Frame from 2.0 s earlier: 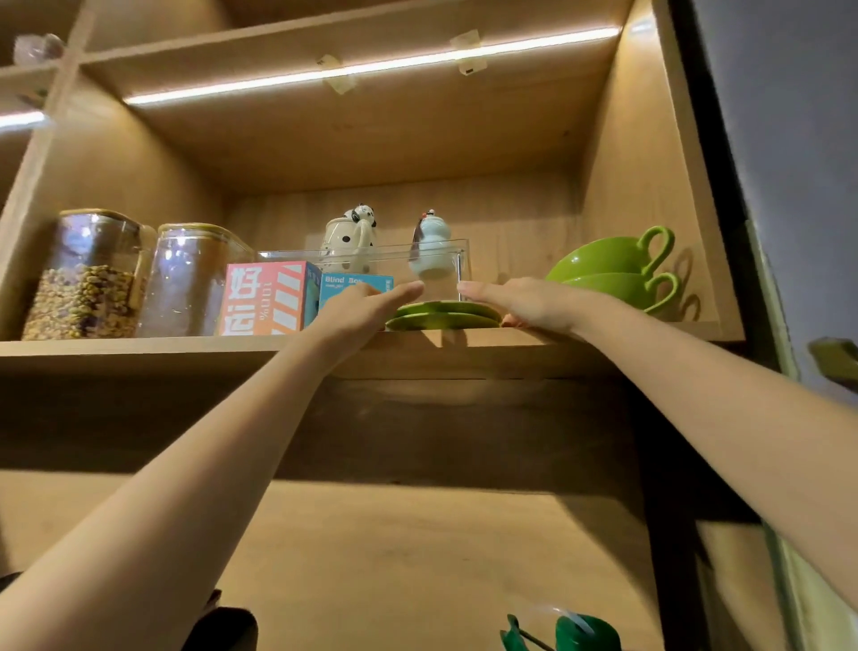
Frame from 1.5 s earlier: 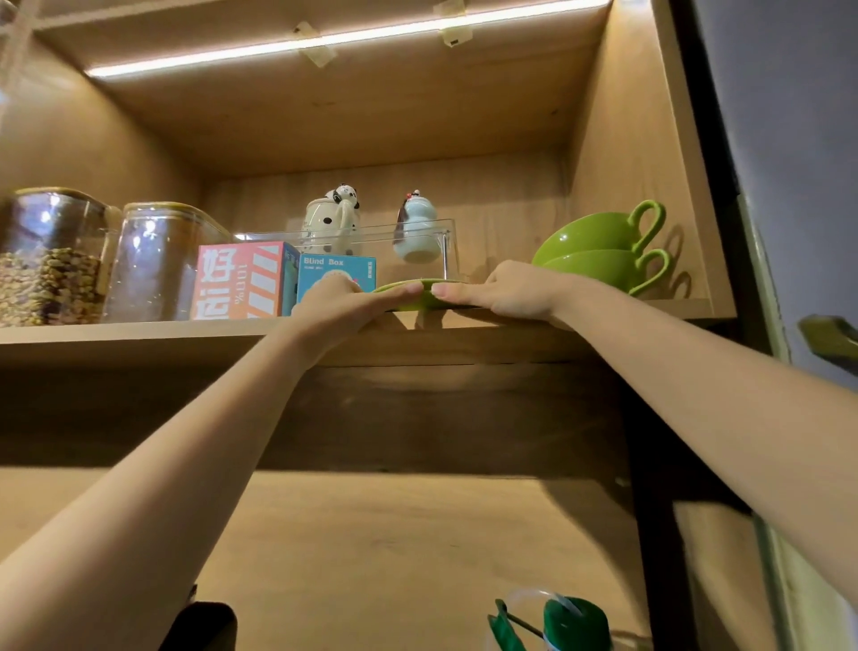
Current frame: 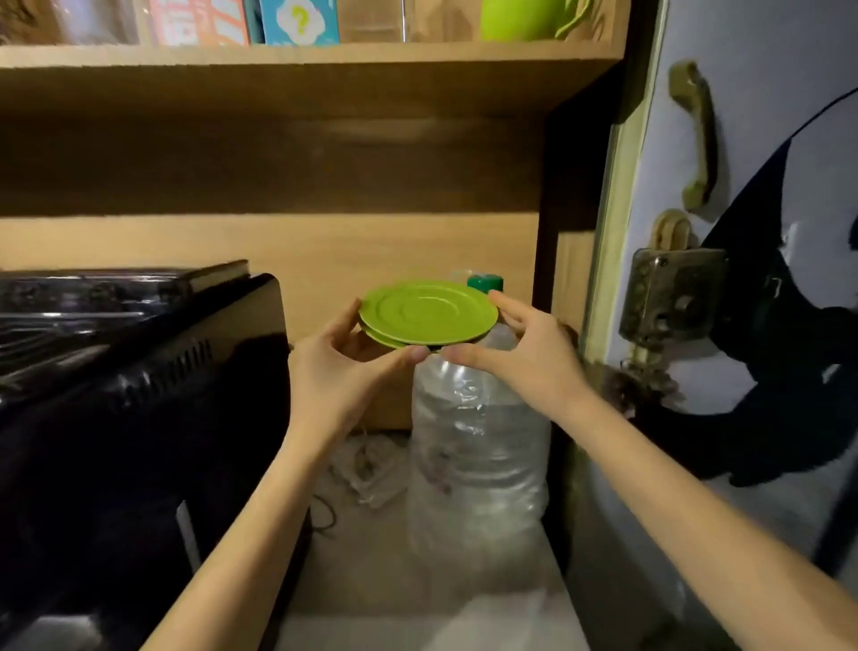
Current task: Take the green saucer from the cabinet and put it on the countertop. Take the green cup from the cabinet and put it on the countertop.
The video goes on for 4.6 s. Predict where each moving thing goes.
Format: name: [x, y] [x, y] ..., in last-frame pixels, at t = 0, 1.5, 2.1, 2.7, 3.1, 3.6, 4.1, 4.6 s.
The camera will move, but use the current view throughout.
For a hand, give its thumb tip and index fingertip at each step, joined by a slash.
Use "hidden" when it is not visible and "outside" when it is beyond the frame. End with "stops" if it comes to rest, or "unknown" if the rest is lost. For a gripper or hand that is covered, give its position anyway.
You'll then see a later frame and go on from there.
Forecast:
green saucer: [429, 311] outside stops
green saucer: [409, 341] hidden hidden outside hidden hidden hidden hidden
green cup: [523, 19] [523, 19] [523, 19] [523, 19] [523, 19] [523, 19] [523, 19] [541, 6]
left hand: [422, 356]/[377, 289] outside/[341, 648] outside [412, 579]/[379, 540] [478, 335]/[463, 328] [532, 59]/[494, 42] outside/[481, 11] [540, 5]/[492, 40]
right hand: [437, 357]/[459, 288] outside/[420, 628] outside/[420, 630] [437, 597]/[445, 535] [495, 365]/[497, 322] [539, 95]/[554, 49] outside [575, 2]/[576, 3]

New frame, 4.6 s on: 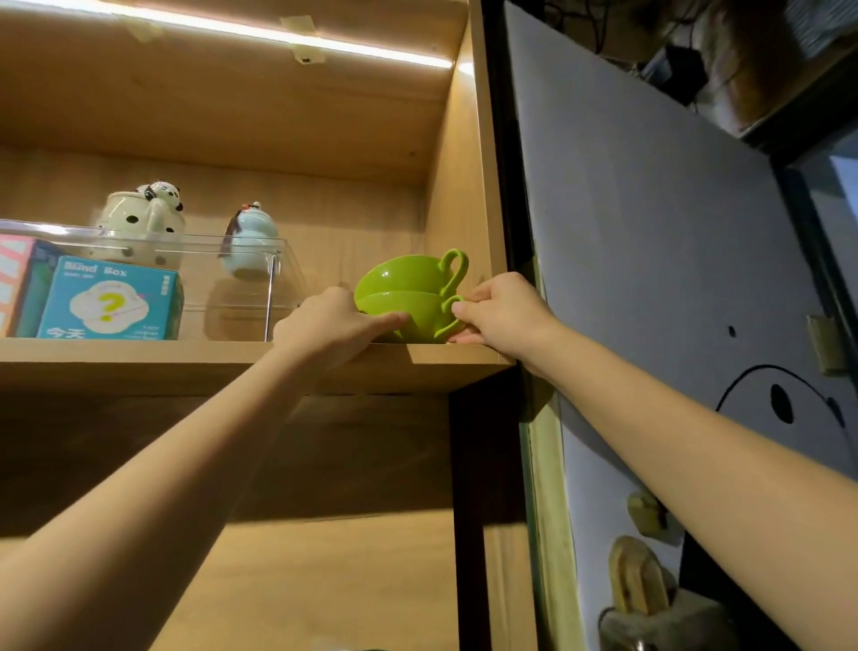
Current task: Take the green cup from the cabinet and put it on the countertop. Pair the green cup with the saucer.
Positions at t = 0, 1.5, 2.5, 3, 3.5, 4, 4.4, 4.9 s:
green cup: [401, 276] outside hidden hidden hidden hidden hidden hidden
left hand: [412, 312]/[359, 340] outside unknown
right hand: [451, 310]/[453, 310] outside unknown

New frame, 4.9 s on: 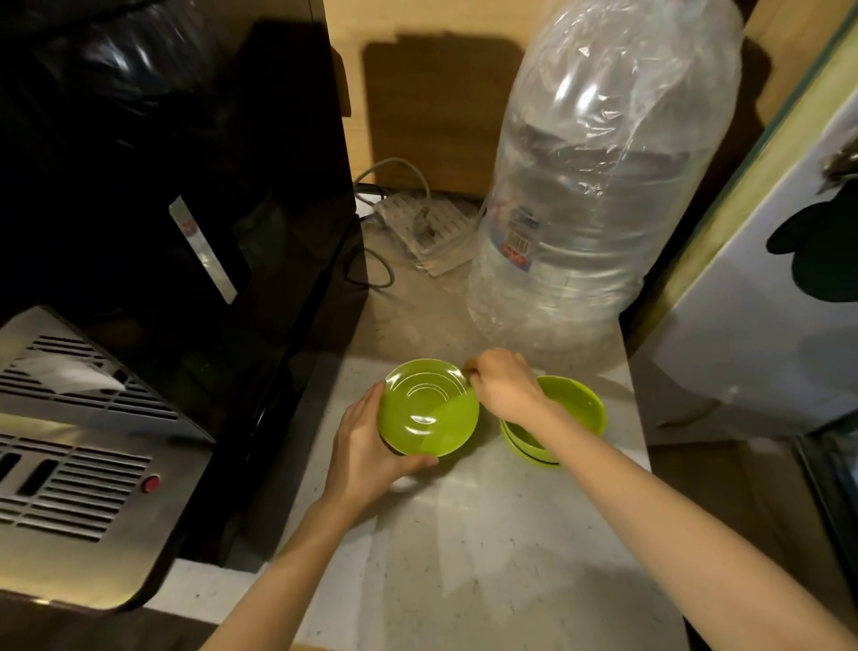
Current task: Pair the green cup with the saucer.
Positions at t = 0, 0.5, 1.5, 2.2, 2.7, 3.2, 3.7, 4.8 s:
green saucer: [428, 407] [416, 489] [425, 511] [423, 528] stops
green cup: [562, 411] [562, 411] [562, 411] [557, 418] [557, 406] [463, 374] [435, 393] [435, 398]
green cup: [536, 456] [536, 456] [536, 456] [536, 456] [536, 456] [536, 456] [536, 456] [564, 427]
left hand: [439, 464]/[390, 379] [419, 576]/[374, 453] [428, 601]/[386, 481] [577, 486]/[527, 382] [566, 459]/[530, 374] [467, 427]/[428, 332] [435, 446]/[410, 355] [560, 475]/[538, 359]
right hand: [476, 372]/[469, 377] [485, 464]/[476, 476] [473, 488]/[468, 486] [603, 428]/[606, 441] [599, 423]/[600, 448] [504, 401]/[503, 421] [469, 424]/[470, 442] [604, 436]/[601, 433]

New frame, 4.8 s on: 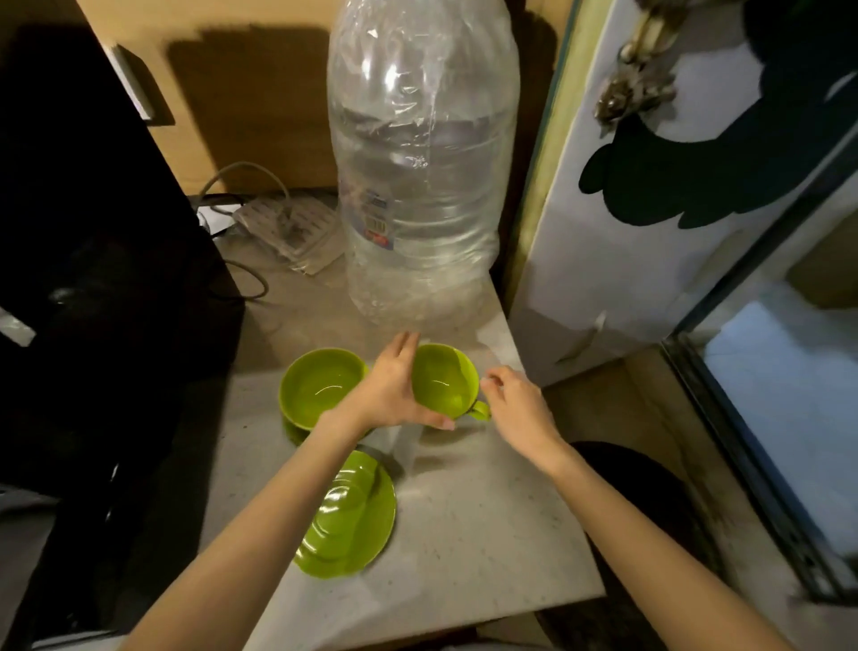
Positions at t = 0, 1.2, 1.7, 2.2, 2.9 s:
green cup: [441, 381] [359, 450] [335, 524] [335, 522] [330, 515]
left hand: [451, 425]/[415, 328] [394, 495]/[323, 382] [378, 555]/[302, 459] [375, 556]/[305, 455] [272, 542]/[286, 546]
right hand: [485, 380]/[485, 379] [417, 437]/[417, 445] [392, 491]/[396, 505] [392, 493]/[393, 506] [390, 474]/[382, 478]

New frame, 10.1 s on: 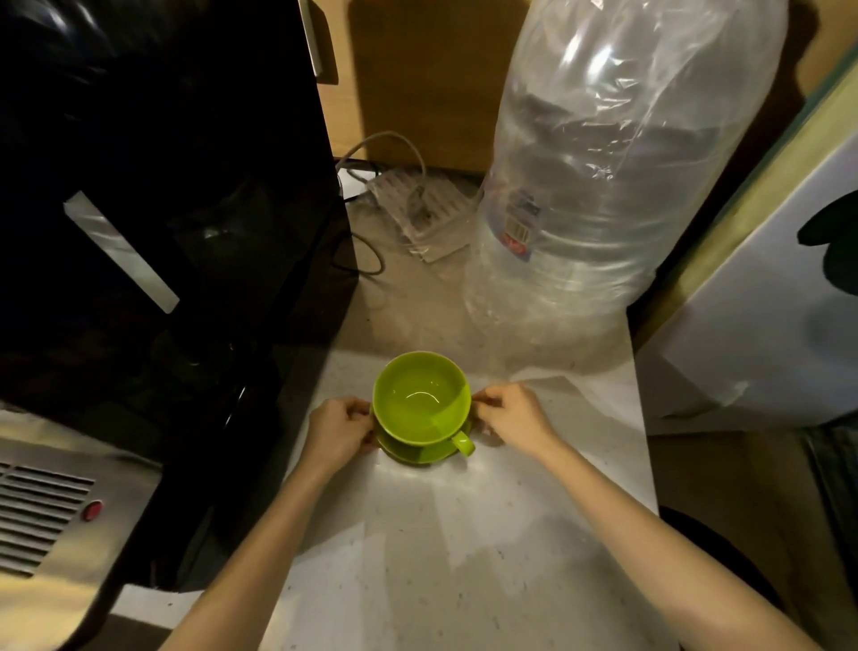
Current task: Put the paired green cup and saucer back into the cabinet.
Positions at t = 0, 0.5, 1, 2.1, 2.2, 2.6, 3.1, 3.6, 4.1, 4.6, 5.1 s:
green saucer: [420, 447] [426, 450] [475, 396] hidden hidden hidden hidden hidden hidden hidden hidden
green cup: [421, 399] [426, 403] [487, 350] hidden hidden hidden hidden hidden hidden hidden hidden
left hand: [369, 420]/[376, 416] [376, 426]/[381, 424] [423, 365]/[423, 365] unknown
right hand: [474, 407]/[469, 416] [476, 415]/[477, 412] [542, 355]/[544, 355] unknown

